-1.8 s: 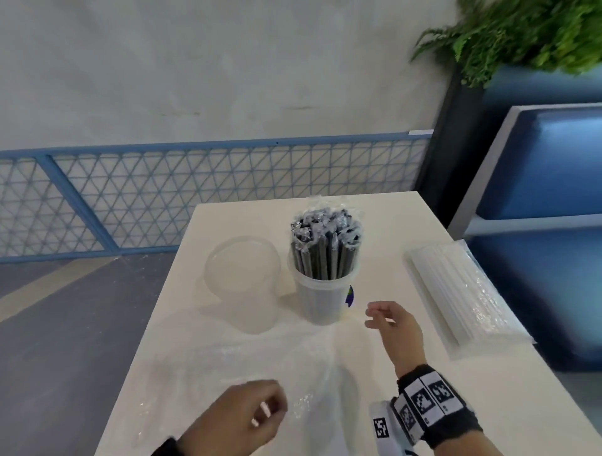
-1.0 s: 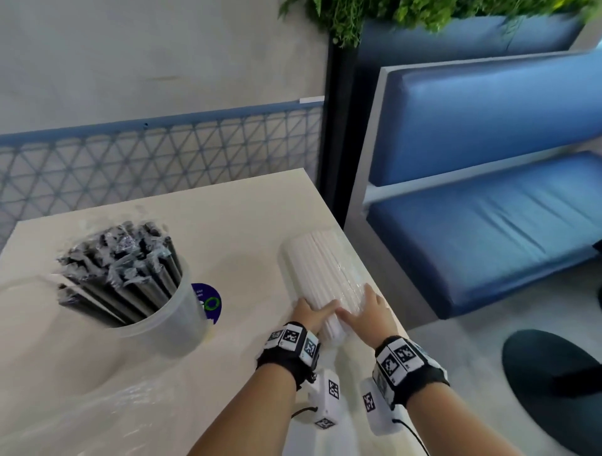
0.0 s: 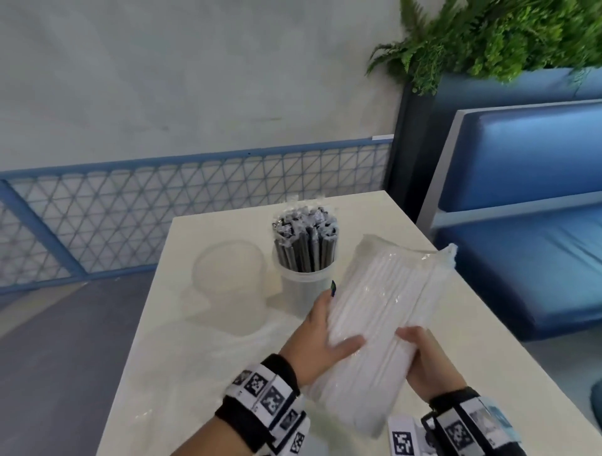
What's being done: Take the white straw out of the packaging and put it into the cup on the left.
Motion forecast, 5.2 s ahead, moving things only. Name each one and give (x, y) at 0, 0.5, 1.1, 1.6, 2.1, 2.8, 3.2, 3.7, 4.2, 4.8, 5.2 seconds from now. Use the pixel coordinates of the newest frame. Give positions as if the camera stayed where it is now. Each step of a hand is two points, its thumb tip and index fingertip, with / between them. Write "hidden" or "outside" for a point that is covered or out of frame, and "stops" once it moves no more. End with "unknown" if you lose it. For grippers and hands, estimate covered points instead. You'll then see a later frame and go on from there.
clear plastic pack of white straws: (380, 334) (273, 341) (263, 331) (253, 348) (259, 351) (224, 335) (236, 344) (229, 336) (206, 339) (193, 344) (190, 341)
empty clear plastic bag: (212, 381) (212, 381) (212, 381) (212, 381) (212, 381) (241, 387) (297, 367) (244, 392) stops
left hand: (366, 336)/(338, 288) (275, 361)/(249, 319) (265, 356)/(239, 318) (258, 363)/(235, 322) (261, 381)/(238, 338) (223, 368)/(193, 329) (233, 379)/(204, 336) (227, 374)/(200, 331) (214, 373)/(191, 333) (211, 360)/(197, 319) (209, 357)/(193, 327)
right hand: (394, 335)/(373, 309) (316, 305)/(340, 279) (321, 281)/(311, 291) (299, 299)/(302, 286) (296, 283)/(298, 263) (283, 369)/(275, 355) (348, 366)/(349, 366) (289, 286)/(277, 285) (223, 326)/(204, 287) (192, 330)/(190, 292) (183, 281)/(181, 251)

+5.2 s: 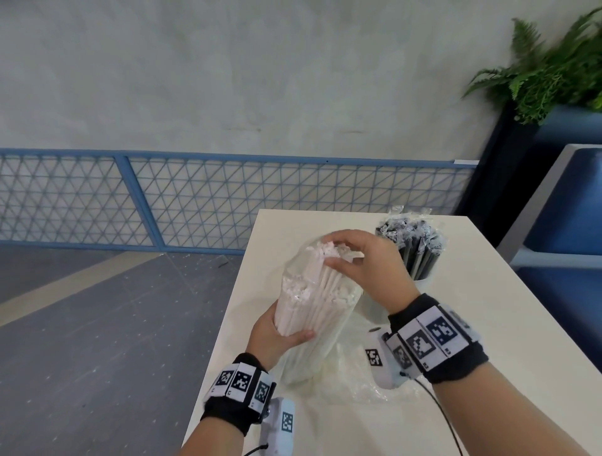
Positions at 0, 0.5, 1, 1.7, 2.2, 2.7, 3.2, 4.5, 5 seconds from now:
clear plastic pack of white straws: (312, 315) (306, 305) (299, 299) (320, 285) (305, 287) (303, 278) (316, 297) stops
empty clear plastic bag: (353, 371) (353, 371) (353, 371) (402, 370) (404, 357) (420, 359) (448, 342) stops
bunch of white wrapped straws: (322, 287) (318, 270) (307, 264) (322, 260) (301, 254) (301, 249) (320, 272) (333, 261) (342, 233)
left hand: (315, 335)/(301, 305) (312, 321)/(296, 292) (308, 313)/(288, 284) (321, 305)/(304, 278) (310, 301)/(296, 276) (310, 294)/(290, 266) (318, 315)/(301, 290) (326, 302)/(305, 271) (321, 298)/(299, 268)
right hand: (322, 261)/(322, 236) (306, 268)/(325, 242) (308, 245)/(312, 231) (384, 381)/(360, 355) (411, 366)/(376, 351) (429, 365)/(395, 354) (357, 260)/(351, 250) (316, 257)/(330, 242) (323, 230)/(333, 218)

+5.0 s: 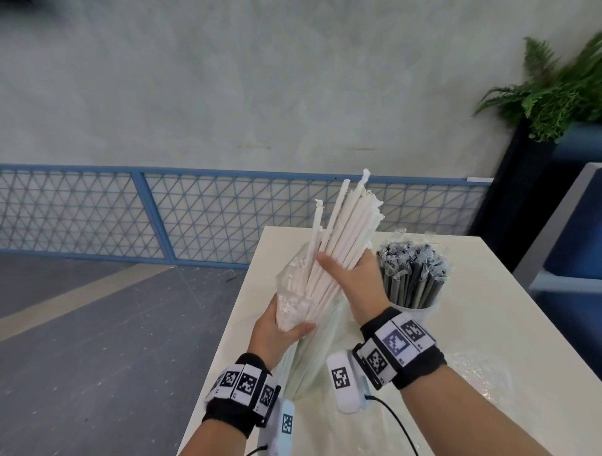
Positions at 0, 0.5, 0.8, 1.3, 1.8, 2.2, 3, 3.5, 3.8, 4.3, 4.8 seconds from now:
clear plastic pack of white straws: (307, 322) (304, 318) (304, 317) (298, 314) (300, 312) (301, 313) (285, 314) (292, 313) (292, 312) (294, 314) (293, 329)
bunch of white wrapped straws: (337, 259) (340, 245) (342, 235) (371, 203) (388, 197) (369, 217) (435, 198) (395, 197) (357, 239) (354, 251) (351, 268)
left hand: (316, 326)/(295, 292) (316, 324)/(296, 294) (313, 323)/(298, 297) (308, 315)/(292, 291) (304, 311)/(292, 290) (304, 315)/(292, 292) (289, 305)/(274, 287) (294, 305)/(281, 287) (295, 307)/(283, 288) (297, 311)/(283, 290) (307, 353)/(295, 311)
right hand: (317, 255)/(328, 242) (314, 246)/(321, 246) (310, 247)/(320, 239) (332, 221)/(336, 219) (346, 209)/(353, 211) (312, 241)/(323, 245) (396, 198)/(403, 202) (355, 218)/(366, 217) (331, 246)/(339, 239) (319, 257)/(324, 245) (289, 326)/(302, 303)

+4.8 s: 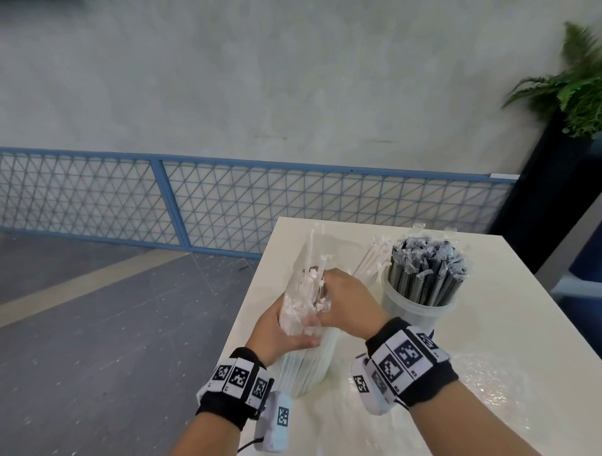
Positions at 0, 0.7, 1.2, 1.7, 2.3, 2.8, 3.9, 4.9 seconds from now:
clear plastic pack of white straws: (305, 320) (306, 321) (313, 320) (313, 322) (320, 325) (319, 317) (298, 309) (300, 306)
bunch of white wrapped straws: (310, 301) (316, 298) (326, 276) (340, 259) (361, 241) (376, 225) (378, 218) (352, 251)
left hand: (318, 345)/(308, 302) (315, 332)/(309, 315) (312, 319)/(309, 307) (315, 317)/(311, 308) (320, 316)/(314, 307) (317, 310)/(315, 304) (292, 305)/(289, 296) (295, 302)/(291, 295)
right hand: (301, 317)/(315, 295) (301, 281)/(306, 285) (303, 278)/(314, 263) (327, 239)/(336, 239) (328, 245)/(338, 242) (339, 230)/(355, 235) (351, 225)/(361, 223) (333, 254)/(354, 239)

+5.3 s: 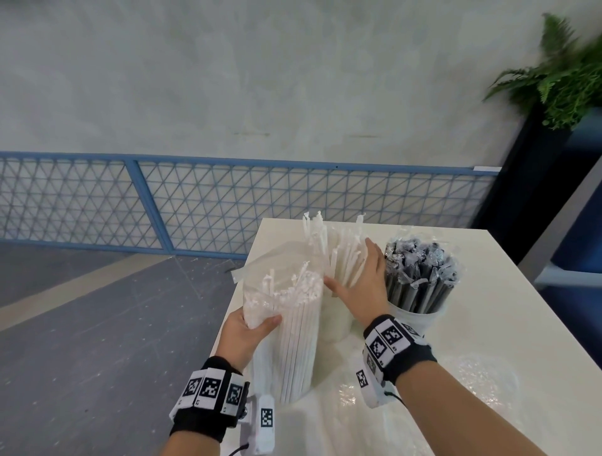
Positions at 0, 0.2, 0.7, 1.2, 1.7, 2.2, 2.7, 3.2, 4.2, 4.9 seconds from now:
clear plastic pack of white straws: (287, 322) (285, 322) (283, 321) (282, 322) (284, 325) (288, 330) (290, 337) (285, 341) (286, 325) (279, 320)
bunch of white wrapped straws: (340, 265) (337, 261) (321, 255) hidden hidden hidden hidden hidden hidden hidden
bunch of white wrapped straws: hidden hidden hidden hidden hidden hidden hidden (307, 326) (353, 250) (402, 219)
left hand: (278, 317)/(277, 309) (277, 318)/(276, 309) (275, 316)/(273, 307) (275, 317)/(273, 306) (303, 351)/(285, 306) (304, 358)/(282, 306) (300, 358)/(284, 315) (299, 344)/(283, 304) (294, 329)/(283, 308) (284, 318)/(275, 307)
right hand: (322, 279)/(368, 241) (322, 273)/(364, 229) (327, 258)/(332, 245) (327, 244)/(342, 226) (279, 344)/(295, 296) (326, 318)/(328, 285) (284, 333)/(300, 289) (289, 311)/(297, 294) (340, 230)/(346, 232) (391, 197)/(404, 197)

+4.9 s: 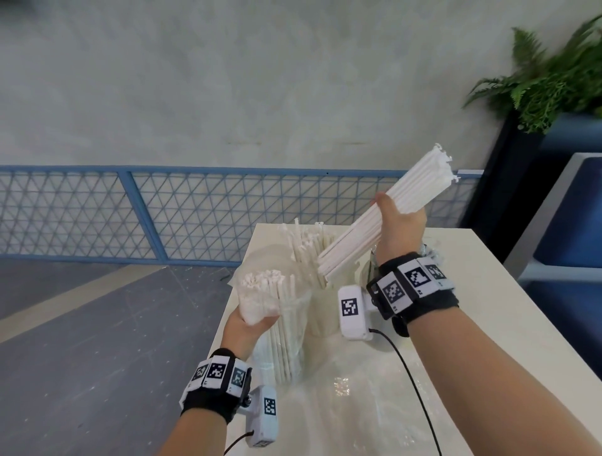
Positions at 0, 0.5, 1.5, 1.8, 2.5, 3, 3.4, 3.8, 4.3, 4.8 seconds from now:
clear plastic pack of white straws: (275, 315) (279, 316) (277, 326) (282, 331) (283, 320) (288, 318) (282, 313) (260, 309) (272, 302) (272, 297)
bunch of white wrapped straws: (386, 216) (334, 242) (332, 271) (332, 271) hidden hidden hidden hidden hidden hidden
bunch of white wrapped straws: hidden hidden hidden (289, 323) (314, 285) (323, 277) (353, 247) (385, 218) (333, 254) (330, 258)
left hand: (280, 313)/(271, 302) (284, 318)/(276, 302) (283, 324)/(274, 306) (292, 331)/(287, 309) (287, 320)/(282, 314) (291, 317)/(283, 310) (286, 317)/(279, 315) (261, 309)/(260, 312) (271, 303)/(272, 309) (278, 296)/(274, 305)
right hand: (375, 195)/(387, 196) (326, 223)/(346, 189) (286, 301)/(291, 274) (281, 321)/(280, 287) (315, 245)/(312, 252) (318, 254)/(318, 259) (355, 221)/(354, 224) (382, 194)/(383, 196) (321, 241)/(328, 238) (335, 214)/(334, 204)

